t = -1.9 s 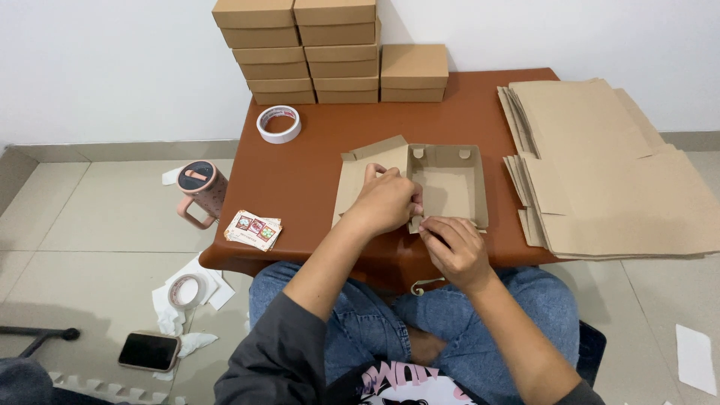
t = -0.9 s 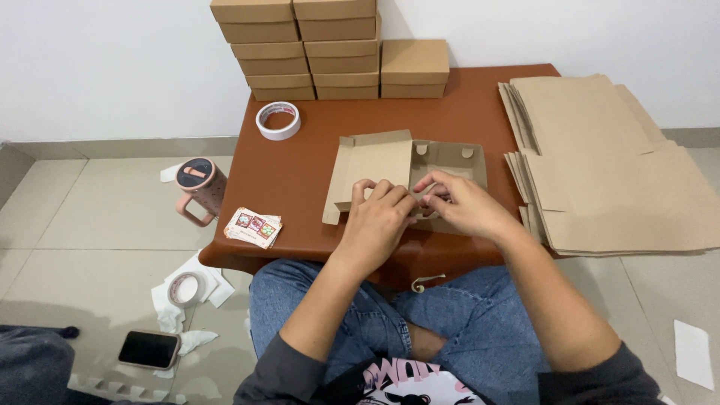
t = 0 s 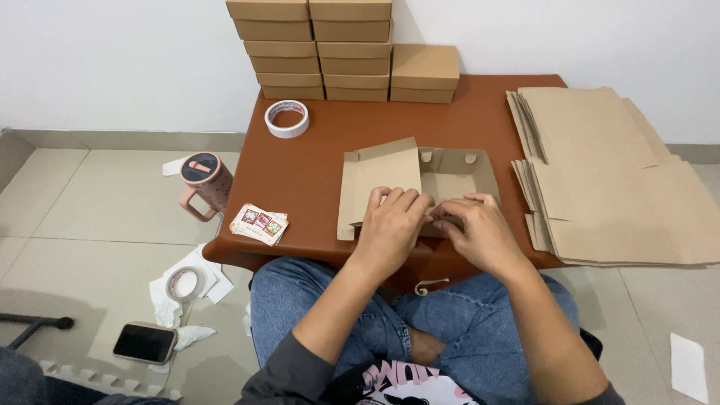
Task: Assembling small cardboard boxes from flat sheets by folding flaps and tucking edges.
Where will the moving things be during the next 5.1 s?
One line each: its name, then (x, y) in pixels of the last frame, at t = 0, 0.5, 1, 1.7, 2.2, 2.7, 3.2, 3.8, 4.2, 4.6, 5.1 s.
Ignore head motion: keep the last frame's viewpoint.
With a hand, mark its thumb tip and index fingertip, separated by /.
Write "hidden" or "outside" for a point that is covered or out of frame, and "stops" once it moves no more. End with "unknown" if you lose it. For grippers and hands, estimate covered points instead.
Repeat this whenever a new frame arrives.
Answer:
brown cardboard box with hinged lid: (421, 186) (420, 192) (420, 192) (426, 195) (430, 192) (431, 192) (437, 198) (432, 189) (432, 185) (431, 190) (424, 195)
left hand: (429, 214)/(429, 205) (359, 253)/(367, 230) (364, 250)/(365, 244) (359, 239)/(357, 241) (372, 237)/(367, 237) (378, 233)/(372, 233) (376, 236)/(373, 234) (379, 243)/(386, 233) (391, 251)/(391, 238) (388, 250)/(385, 238) (405, 270)/(396, 240)
right hand: (442, 227)/(439, 221) (453, 225)/(449, 222) (392, 245)/(389, 241) (390, 239)/(387, 246) (388, 241)/(388, 248) (390, 239)/(389, 246) (386, 235)/(388, 245) (399, 218)/(388, 220) (396, 236)/(402, 241) (394, 240)/(391, 244) (417, 253)/(418, 259)

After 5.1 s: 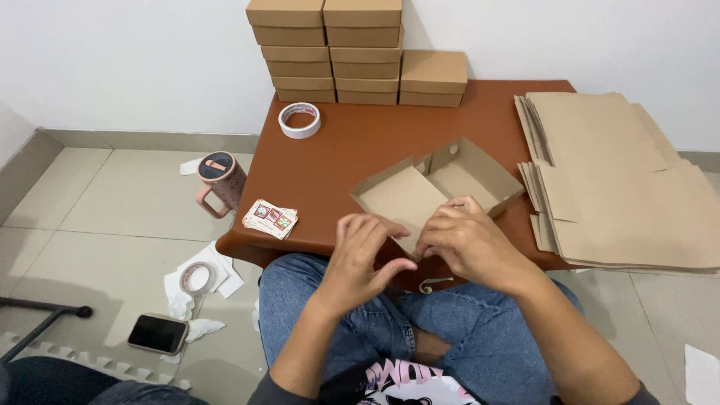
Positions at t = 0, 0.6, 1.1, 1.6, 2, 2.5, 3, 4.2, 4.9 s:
brown cardboard box with hinged lid: (435, 191) (448, 190) (457, 182) (456, 186) (454, 184) (453, 183) (452, 183) stops
left hand: (415, 263)/(407, 233) (421, 235)/(425, 238) (464, 240)/(460, 238) (470, 242)/(468, 247) (469, 241)/(466, 252) (465, 244)/(475, 243) (463, 247)/(473, 248) (467, 250)/(464, 259) (473, 248)/(465, 254)
right hand: (427, 248)/(428, 254) (536, 199)/(519, 195) (483, 245)/(485, 244) (489, 244)/(485, 243) (489, 245)/(484, 243) (486, 247)/(483, 244) (484, 249)/(481, 245) (487, 247)/(477, 252) (486, 248)/(483, 253)

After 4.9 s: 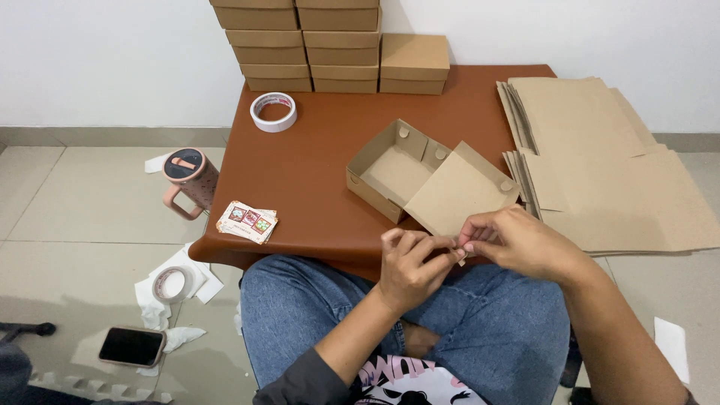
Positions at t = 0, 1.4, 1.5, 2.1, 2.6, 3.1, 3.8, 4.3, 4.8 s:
brown cardboard box with hinged lid: (432, 180) (425, 175) (424, 174) (423, 175) (423, 172) (423, 169) (411, 175) stops
left hand: (460, 250)/(452, 256) (450, 240)/(448, 234) (449, 241)/(446, 234) (452, 237)/(449, 234) (396, 227)/(393, 192) (443, 240)/(440, 237) (389, 236)/(390, 206) (230, 244)/(211, 200) (241, 238)/(217, 198)
right hand: (473, 247)/(470, 252) (467, 235)/(452, 226) (466, 233)/(452, 221) (473, 232)/(467, 240) (504, 208)/(499, 207) (448, 213)/(468, 179) (448, 201)/(451, 178) (249, 259)/(261, 215) (253, 245)/(263, 209)

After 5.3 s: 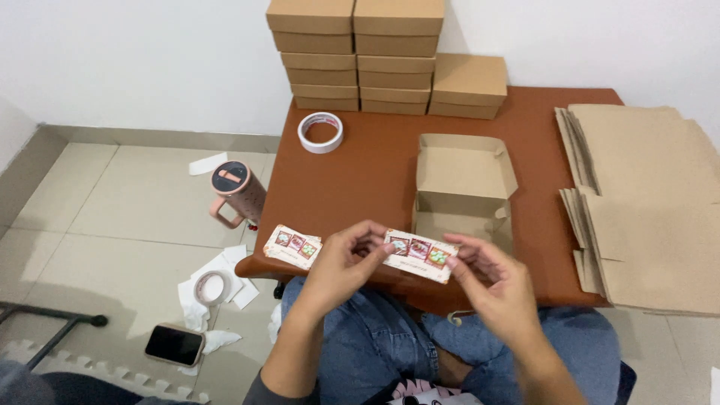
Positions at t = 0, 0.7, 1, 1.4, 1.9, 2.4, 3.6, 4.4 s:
brown cardboard box with hinged lid: (464, 197) (464, 197) (464, 197) (464, 197) (464, 198) (466, 195) (475, 229) (474, 230)
small printed picture card: (420, 254) (460, 225) (457, 222) (456, 218) (456, 218) (456, 218) hidden hidden
left hand: (391, 249)/(393, 242) (434, 214)/(445, 208) (433, 211)/(439, 210) (408, 151)/(395, 162) (421, 164)/(411, 164) (415, 175)/(414, 157) (415, 232)/(436, 204) (414, 232)/(441, 205)
right hand: (450, 267)/(447, 239) (482, 222)/(478, 226) (476, 217)/(475, 218) (530, 169)/(530, 176) (516, 174)/(516, 169) (525, 183)/(522, 162) (511, 213)/(510, 199) (506, 216)/(513, 199)

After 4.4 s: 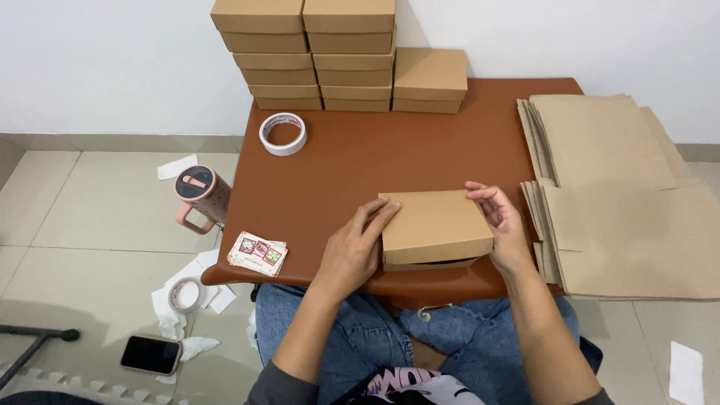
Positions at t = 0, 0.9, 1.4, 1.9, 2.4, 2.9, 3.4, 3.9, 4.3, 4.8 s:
brown cardboard box with hinged lid: (435, 228) (431, 229) (430, 228) (427, 229) (423, 229) (424, 218) (449, 114) (431, 56) (431, 42) (432, 46)
left hand: (373, 235)/(397, 207) (386, 267)/(400, 249) (379, 266)/(392, 249) (387, 271)/(387, 255) (396, 265)/(381, 256) (384, 261)/(380, 237) (404, 140)/(400, 117) (398, 72)/(399, 60) (389, 57)/(394, 51) (391, 99)/(396, 53)
right hand: (464, 214)/(471, 196) (478, 268)/(477, 237) (475, 269)/(473, 240) (476, 267)/(471, 241) (458, 249)/(466, 242) (471, 255)/(476, 218) (499, 144)/(501, 105) (471, 67)/(465, 50) (470, 56)/(464, 37) (460, 88)/(476, 50)

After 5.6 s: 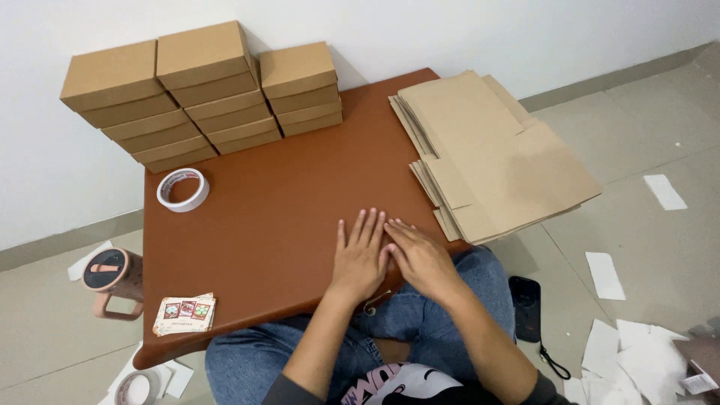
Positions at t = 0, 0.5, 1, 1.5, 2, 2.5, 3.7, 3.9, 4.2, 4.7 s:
flat die-cut cardboard sheet: (495, 155) (495, 155) (488, 150) (488, 150) (492, 143) (412, 182) (334, 214) (327, 214) stops
left hand: (387, 249)/(384, 217) (435, 235)/(433, 196) (435, 235)/(432, 198) (434, 235)/(438, 192) (434, 236)/(447, 204) (382, 288)/(344, 241) (288, 326)/(284, 329) (273, 307)/(270, 310) (274, 279)/(265, 281) (248, 285)/(235, 255)
right hand: (392, 248)/(386, 230) (447, 232)/(462, 205) (444, 214)/(462, 198) (458, 195)/(462, 196) (487, 169)/(483, 167) (388, 234)/(390, 230) (384, 294)/(359, 273) (379, 271)/(374, 268) (370, 258)/(361, 235) (322, 299)/(329, 254)

